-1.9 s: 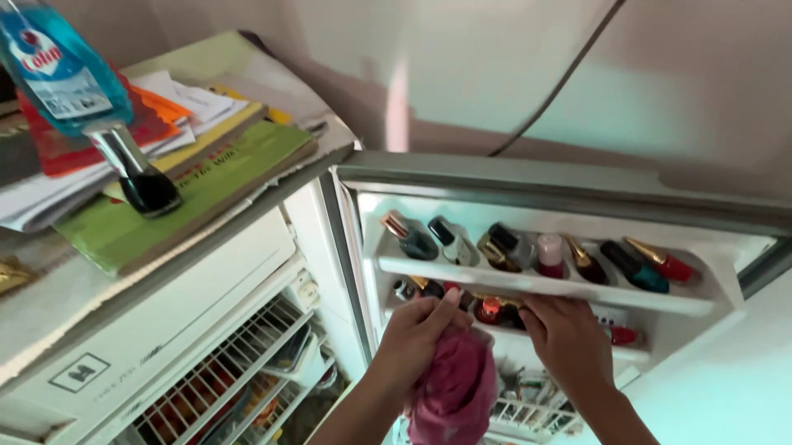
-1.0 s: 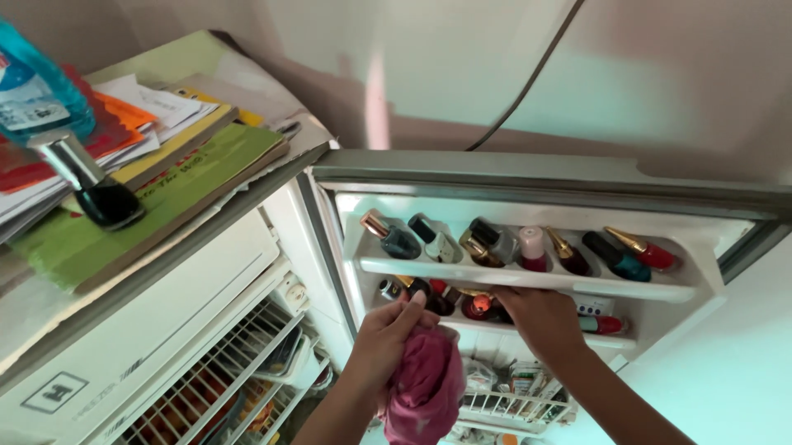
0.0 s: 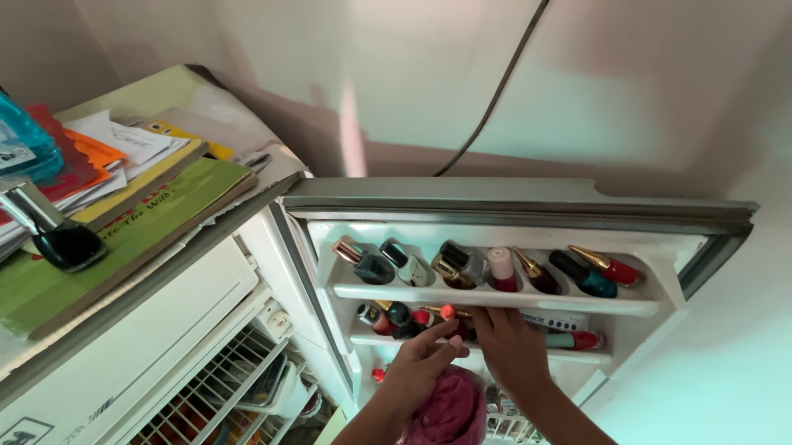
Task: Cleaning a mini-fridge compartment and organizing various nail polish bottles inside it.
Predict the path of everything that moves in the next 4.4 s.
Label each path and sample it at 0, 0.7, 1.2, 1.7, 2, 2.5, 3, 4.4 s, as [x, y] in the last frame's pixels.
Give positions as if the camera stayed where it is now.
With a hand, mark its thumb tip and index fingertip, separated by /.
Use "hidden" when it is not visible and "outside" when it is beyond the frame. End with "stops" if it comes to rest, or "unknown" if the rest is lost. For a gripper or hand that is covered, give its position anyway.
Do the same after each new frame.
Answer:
pink patterned cloth: [445, 412] [447, 404] [265, 434] outside outside outside outside hidden
gold henna cone: [460, 313] [476, 334] [283, 284] outside outside outside outside outside
white Soframycin tube: [553, 321] [553, 321] hidden hidden hidden hidden hidden [522, 337]
red nail polish with bright orange cap: [448, 318] [460, 365] stops
left hand: [456, 340]/[457, 326] [447, 355]/[449, 334] [201, 391]/[228, 364] outside/[39, 421] outside outside [202, 419]/[236, 420] [475, 396]/[478, 432]
right hand: [488, 332]/[475, 299] [488, 335]/[483, 322] [321, 315]/[312, 281] outside outside outside outside/[309, 417] [550, 357]/[538, 321]

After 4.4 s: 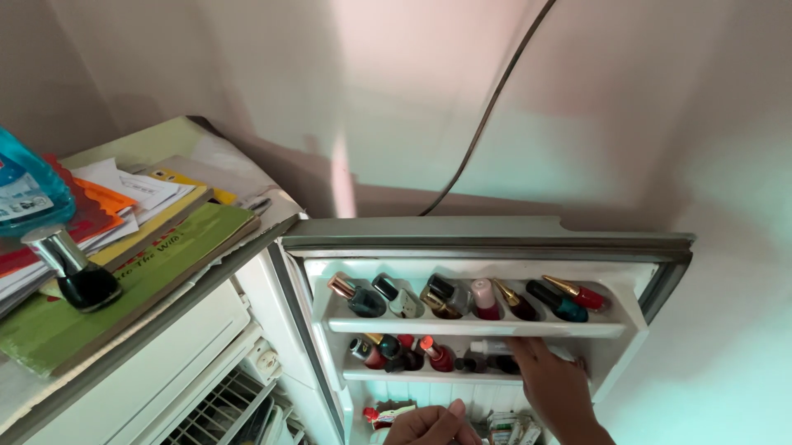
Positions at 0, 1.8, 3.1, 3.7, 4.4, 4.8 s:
white Soframycin tube: [497, 347] [164, 238] stops
coral nail polish with silver cap: [366, 354] [366, 354] hidden [380, 370] [360, 413] outside
dark nail polish with orange-gold cap: [380, 342] [380, 342] [399, 368] [430, 359] [485, 376] [359, 405]
dark maroon nail polish with black cap: [392, 354] [392, 354] hidden hidden [460, 373] [350, 397]
left hand: [457, 404]/[461, 438] [347, 413]/[358, 411] [393, 390]/[375, 357] [388, 384]/[367, 365] [345, 443]/[351, 430] unknown
right hand: [525, 368]/[513, 335] [442, 373]/[435, 355] [398, 375]/[397, 343] [428, 389]/[419, 365] [476, 398]/[471, 371] unknown

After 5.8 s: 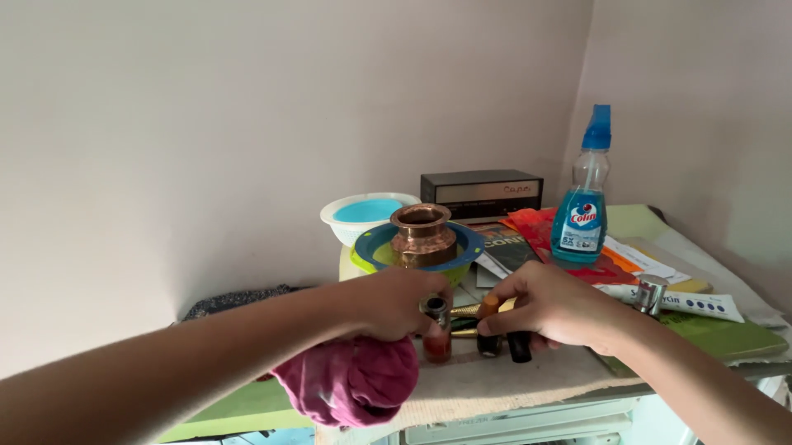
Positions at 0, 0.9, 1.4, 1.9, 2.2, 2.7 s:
pink patterned cloth: [349, 378] [346, 429] outside outside outside hidden
dark maroon nail polish with black cap: [520, 345] [681, 385] outside outside outside outside
left hand: [440, 336]/[448, 304] [375, 350]/[371, 281] outside outside outside outside
right hand: [474, 329]/[483, 330] [657, 337]/[640, 348] outside outside outside outside

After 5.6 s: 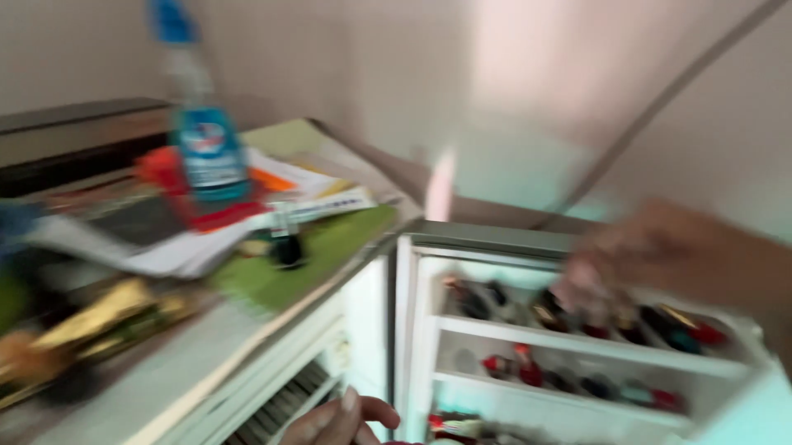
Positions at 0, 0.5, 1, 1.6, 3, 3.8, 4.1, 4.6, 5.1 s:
pink patterned cloth: hidden [490, 417] [488, 411] [500, 424] [461, 424] outside [39, 381] outside outside
red nail polish with bright orange cap: [528, 366] [528, 366] [515, 343] [517, 342] outside hidden hidden outside outside
red nail polish with mint cap: [652, 397] [601, 386] [576, 375] [554, 370] [475, 303] [98, 191] [87, 194] [68, 198] [22, 237]
small dark bottle with red cap: [497, 366] [491, 350] [489, 346] [486, 340] [395, 388] hidden hidden hidden hidden
dark blue nail polish with black cap: [598, 387] [598, 387] [598, 387] [547, 361] [471, 422] hidden hidden [93, 240] [36, 279]
left hand: [347, 397]/[370, 419] [498, 360]/[487, 351] [488, 352]/[481, 341] [486, 339]/[475, 332] [431, 351]/[422, 308] outside/[14, 216] [41, 172]/[66, 205] outside outside
right hand: [585, 269]/[581, 288] [606, 404]/[607, 366] [587, 388]/[582, 364] [550, 382]/[556, 360] [436, 360]/[431, 312] [107, 243]/[81, 203] [83, 222]/[74, 188] [91, 257]/[105, 223] [60, 287]/[74, 254]

